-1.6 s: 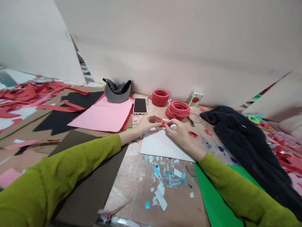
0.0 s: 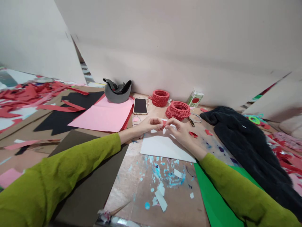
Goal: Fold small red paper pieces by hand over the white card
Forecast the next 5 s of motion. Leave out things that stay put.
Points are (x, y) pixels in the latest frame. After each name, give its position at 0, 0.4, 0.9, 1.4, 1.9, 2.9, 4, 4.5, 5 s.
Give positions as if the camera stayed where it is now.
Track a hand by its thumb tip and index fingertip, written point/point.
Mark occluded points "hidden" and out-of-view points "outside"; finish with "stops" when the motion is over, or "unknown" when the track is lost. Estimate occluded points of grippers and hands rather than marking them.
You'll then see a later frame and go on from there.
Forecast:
left hand: (165, 127)/(164, 128) (162, 125)/(164, 123) (164, 127)/(166, 123) (164, 128)/(166, 125) (163, 125)/(165, 123) (161, 119)/(161, 117) (163, 121)/(164, 120) (163, 123)/(162, 121) (164, 123)/(165, 120)
right hand: (166, 126)/(167, 128) (166, 126)/(166, 127) (167, 126)/(166, 125) (166, 126)/(164, 127) (165, 125)/(166, 125) (168, 124)/(165, 120) (170, 122)/(167, 121) (171, 122)/(169, 122) (170, 121)/(169, 120)

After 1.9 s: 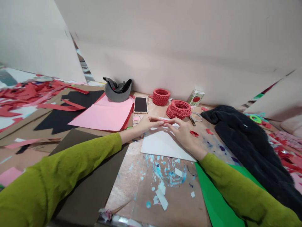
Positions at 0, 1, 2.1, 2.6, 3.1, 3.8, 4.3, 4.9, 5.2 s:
left hand: (164, 124)/(166, 122) (162, 118)/(161, 116) (164, 120)/(165, 119) (164, 122)/(163, 120) (165, 122)/(165, 119) (165, 122)/(165, 120) (165, 122)/(166, 123) (164, 123)/(165, 123) (165, 124)/(166, 124)
right hand: (166, 124)/(166, 124) (168, 122)/(166, 119) (171, 121)/(168, 120) (172, 121)/(170, 121) (171, 120)/(170, 119) (170, 121)/(167, 121) (169, 122)/(166, 122) stops

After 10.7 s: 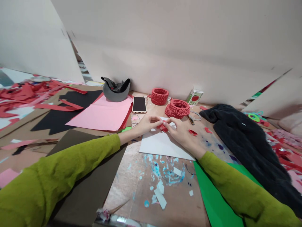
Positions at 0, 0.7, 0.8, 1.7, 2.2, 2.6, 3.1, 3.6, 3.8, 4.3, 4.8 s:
left hand: (164, 123)/(165, 124) (163, 120)/(162, 124) (163, 120)/(162, 124) (163, 123)/(159, 125) (164, 124)/(164, 127) (165, 126)/(163, 130) (165, 126)/(163, 129) (162, 123)/(162, 120) stops
right hand: (165, 123)/(165, 127) (168, 125)/(162, 121) (167, 126)/(161, 124) (166, 122)/(166, 122) (166, 122)/(166, 123) (166, 122)/(168, 123) (165, 123)/(166, 126) (167, 123)/(164, 120) (168, 120)/(166, 121) stops

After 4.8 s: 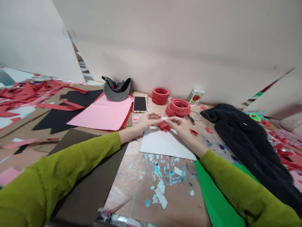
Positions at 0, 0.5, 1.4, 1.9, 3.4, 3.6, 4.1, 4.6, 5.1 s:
left hand: (163, 121)/(161, 118) (162, 120)/(161, 118) (162, 119)/(161, 117) (162, 122)/(162, 119) (165, 125)/(164, 123) (166, 128)/(166, 125) (164, 123)/(162, 120) stops
right hand: (167, 121)/(165, 122) (169, 119)/(167, 119) (168, 122)/(166, 120) (166, 125)/(165, 125) (164, 123)/(166, 130) (164, 125)/(165, 131) (163, 125)/(164, 128) (169, 120)/(167, 123) (167, 121)/(166, 123)

